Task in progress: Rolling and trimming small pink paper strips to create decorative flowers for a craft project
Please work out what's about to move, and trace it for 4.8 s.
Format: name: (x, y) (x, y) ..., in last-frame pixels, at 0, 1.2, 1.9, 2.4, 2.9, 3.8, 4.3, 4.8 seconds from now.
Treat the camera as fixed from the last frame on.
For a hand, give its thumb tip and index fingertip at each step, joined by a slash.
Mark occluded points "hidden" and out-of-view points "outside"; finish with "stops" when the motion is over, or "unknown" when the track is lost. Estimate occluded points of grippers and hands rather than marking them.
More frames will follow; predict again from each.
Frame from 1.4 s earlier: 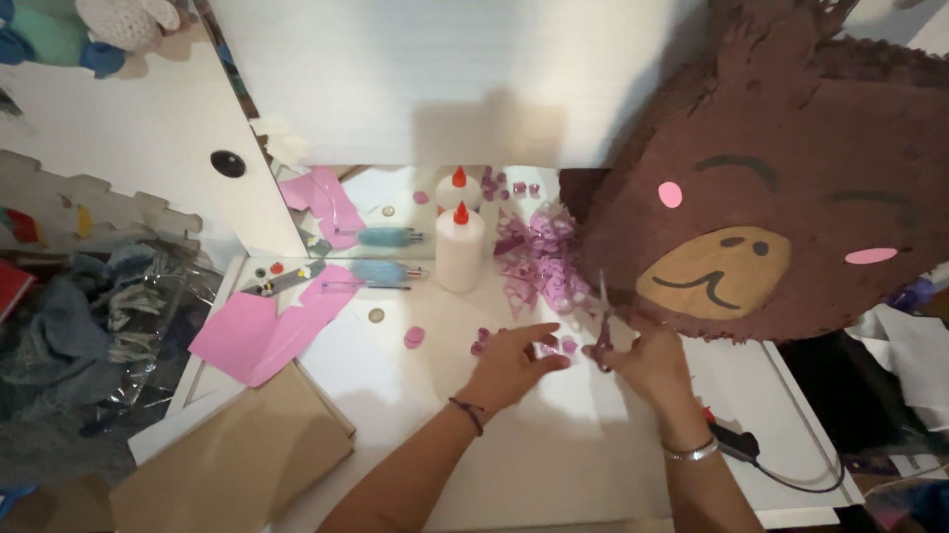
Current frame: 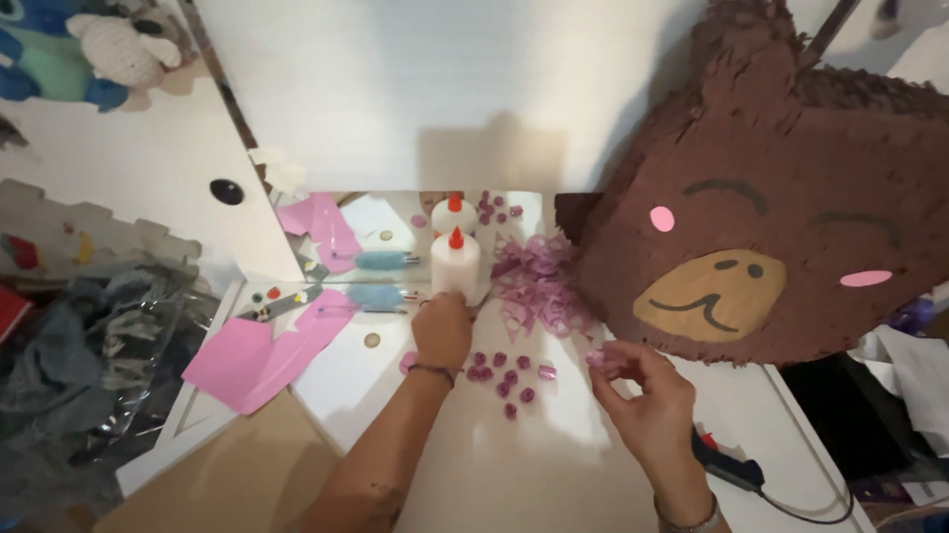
purple-handled scissors: (477, 309) (455, 324) stops
rolled pink paper flower: (596, 360) (641, 370) (649, 365) (634, 352) (577, 334) (553, 364) (551, 371) (545, 371)
left hand: (466, 310)/(458, 314) (633, 370)/(637, 356) (630, 365)/(638, 349) (625, 353)/(636, 335) (507, 319)/(511, 299) (462, 354)/(464, 355) (458, 337)/(448, 347) (455, 363)/(454, 361)
right hand: (594, 366)/(605, 349) (636, 388)/(651, 360) (667, 366)/(645, 368) (636, 381)/(659, 328) (581, 343)/(583, 321) (564, 362)/(563, 346) (548, 389)/(542, 359) (547, 382)/(541, 367)

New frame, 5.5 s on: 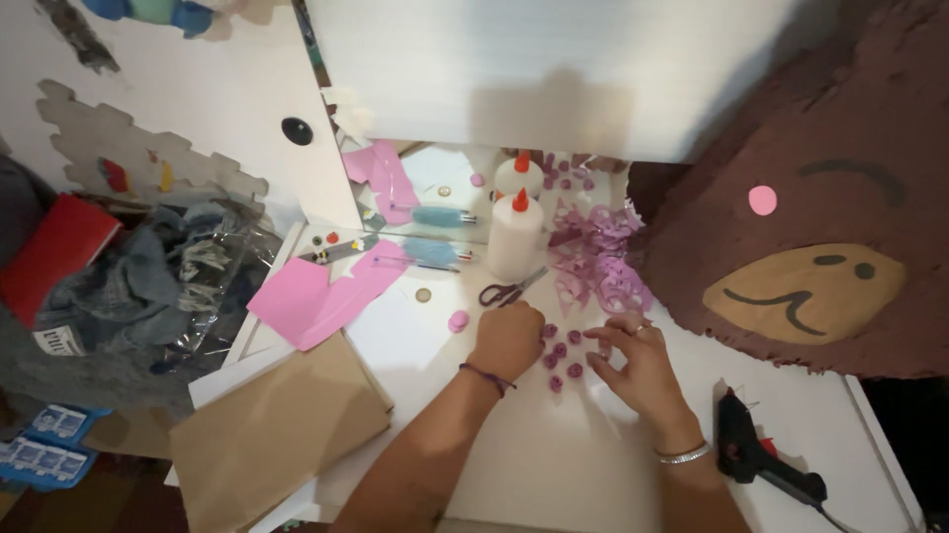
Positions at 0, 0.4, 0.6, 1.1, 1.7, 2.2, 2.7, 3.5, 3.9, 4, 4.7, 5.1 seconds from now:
long rolled pink paper flower: (598, 352) (598, 352) (598, 352) (598, 352) (598, 352) (598, 352) (596, 362) (605, 331) (598, 328) (584, 306) (506, 249) (505, 247)
left hand: (539, 340)/(536, 334) (588, 338)/(595, 320) (602, 335)/(606, 317) (608, 343)/(616, 326) (596, 340)/(600, 292) (562, 316)/(565, 287) (541, 347)/(545, 339) (606, 347)/(609, 319) (600, 334)/(603, 311) (588, 320)/(589, 295) (524, 257)/(515, 235) (510, 254)/(505, 235)
right hand: (588, 357)/(585, 335) (597, 339)/(602, 327) (606, 334)/(610, 327) (604, 346)/(610, 336) (601, 340)/(610, 325) (605, 329)/(612, 317) (599, 372)/(595, 355) (592, 340)/(605, 324) (599, 336)/(610, 319) (599, 333)/(611, 312) (499, 291)/(506, 291) (493, 313)/(499, 318)

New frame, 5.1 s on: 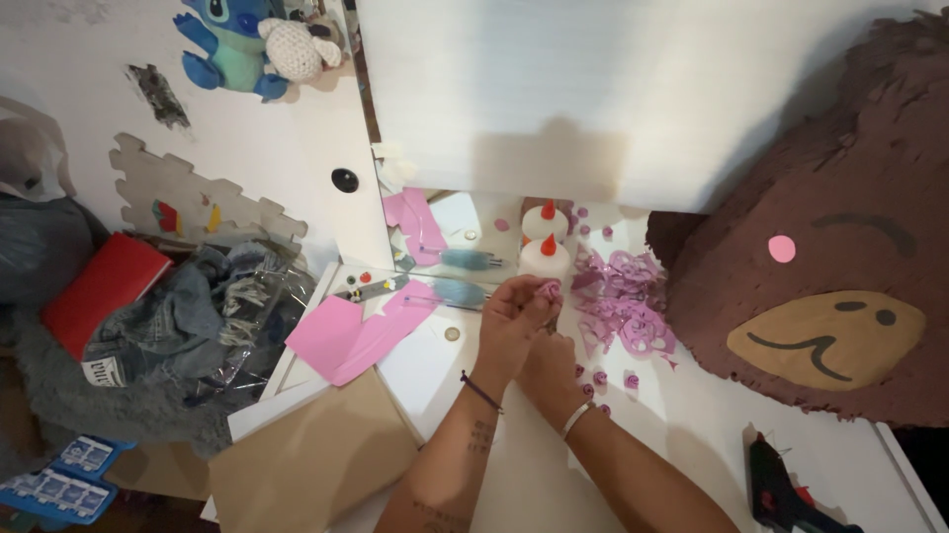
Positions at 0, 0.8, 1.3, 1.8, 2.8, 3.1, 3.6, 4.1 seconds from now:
purple-handled scissors: (552, 324) (694, 488) (689, 482) (762, 409) (758, 386) (749, 394) (742, 385) (736, 384)
long rolled pink paper flower: (550, 290) (579, 305) (725, 319) (731, 333) (746, 357) (746, 359) (734, 358) (727, 356)
left hand: (546, 297)/(541, 279) (576, 313)/(578, 298) (724, 330)/(723, 312) (724, 342)/(724, 328) (733, 355)/(729, 334) (738, 362)/(734, 354) (724, 360)/(722, 352) (719, 356)/(718, 353)
right hand: (522, 353)/(528, 359) (704, 507)/(711, 508) (677, 516)/(693, 505) (725, 477)/(694, 480) (719, 446)/(703, 460) (707, 448)/(697, 455) (707, 438)/(695, 451) (703, 410)/(707, 447)

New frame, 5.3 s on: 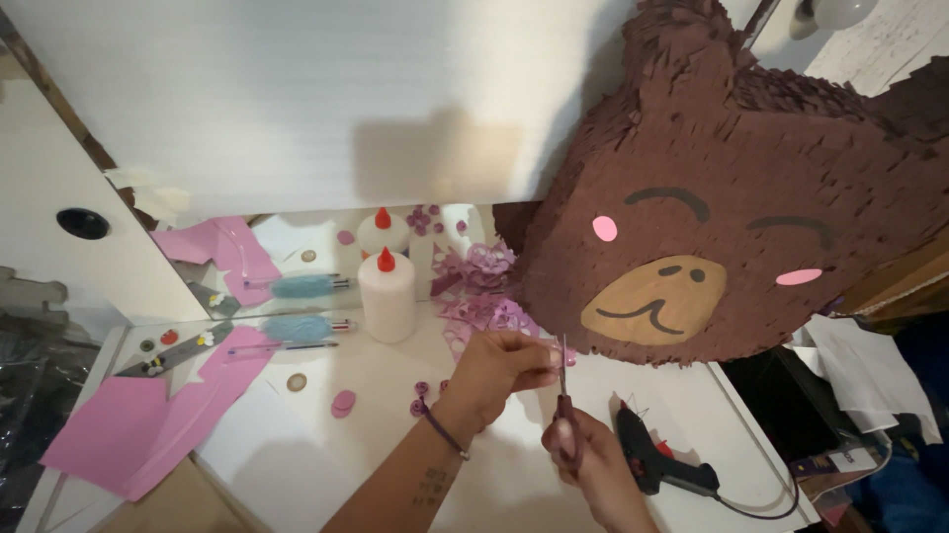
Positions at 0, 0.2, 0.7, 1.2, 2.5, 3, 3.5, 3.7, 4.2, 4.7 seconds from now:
purple-handled scissors: (565, 406) (566, 404) (569, 405) (573, 406) (529, 480) (554, 491) (538, 475) (533, 484) stops
long rolled pink paper flower: (565, 357) (566, 359) (564, 357) (564, 359) (523, 399) hidden hidden hidden hidden hidden
left hand: (557, 355)/(554, 356) (560, 358)/(559, 355) (557, 356)/(557, 357) (557, 359)/(558, 359) (520, 395)/(520, 395) (468, 395)/(467, 390) (422, 382)/(426, 367) (440, 384)/(433, 360) (444, 384)/(441, 366) (445, 385)/(442, 371)
right hand: (560, 406)/(568, 448) (555, 417)/(555, 443) (557, 418)/(557, 446) (555, 415)/(563, 446) (528, 472)/(542, 479) (543, 477)/(551, 474) (554, 463)/(583, 471) (532, 409)/(534, 390) (477, 378)/(470, 367) (499, 390)/(500, 361)

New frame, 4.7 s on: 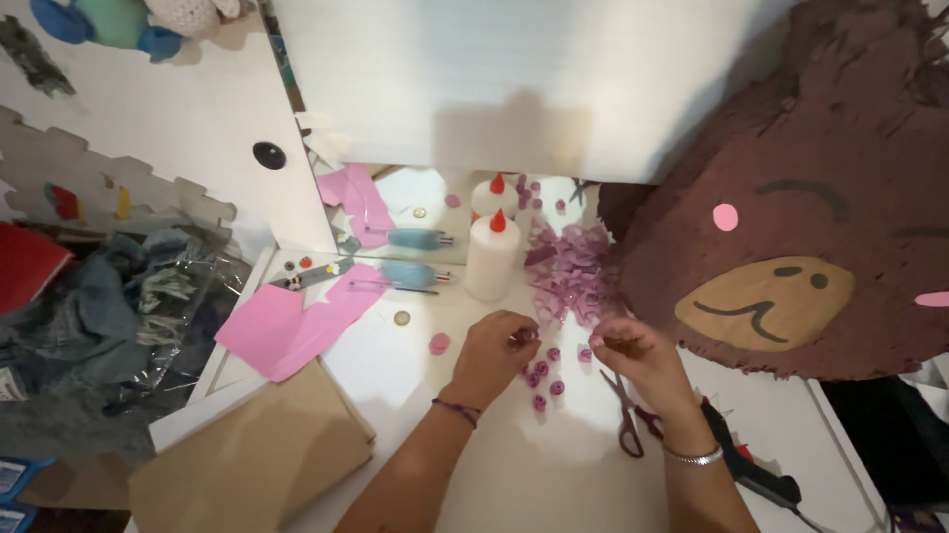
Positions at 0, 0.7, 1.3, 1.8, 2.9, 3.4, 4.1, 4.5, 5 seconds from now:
rolled pink paper flower: (584, 354) (584, 353) (581, 364) (569, 372) hidden hidden hidden hidden hidden
left hand: (537, 342)/(536, 329) (542, 362)/(542, 342) (512, 382)/(518, 367) (485, 361)/(485, 334) (529, 418)/(531, 349) (530, 424)/(523, 346) (545, 417)/(536, 353) (530, 422)/(528, 348) (526, 385)/(516, 363)
right hand: (589, 355)/(594, 328) (581, 360)/(588, 339) (578, 378)/(577, 357) (593, 368)/(592, 344) (556, 406)/(549, 350) (559, 409)/(563, 349) (557, 397)/(552, 355) (555, 402)/(553, 344) (551, 369)/(538, 353)

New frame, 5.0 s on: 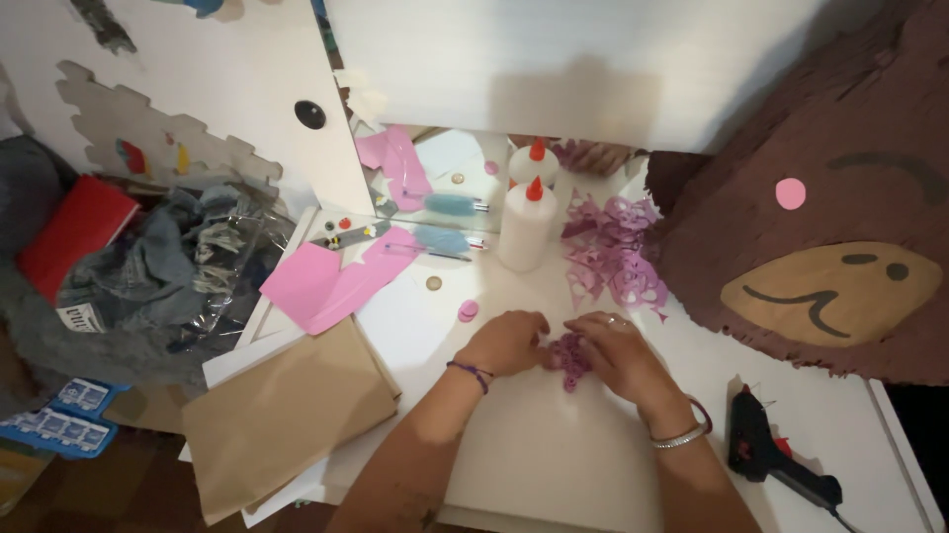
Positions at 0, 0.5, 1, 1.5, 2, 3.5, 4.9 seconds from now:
left hand: (552, 357)/(544, 334) (556, 347)/(557, 336) (546, 332)/(546, 323) (549, 335)/(554, 325) (536, 340)/(538, 324) (534, 351)/(533, 335) (544, 356)/(542, 346)
right hand: (579, 343)/(567, 326) (572, 337)/(569, 326) (579, 329)/(569, 323) (569, 333)/(565, 320) (590, 330)/(581, 316) (604, 339)/(588, 330) (607, 362)/(605, 345)

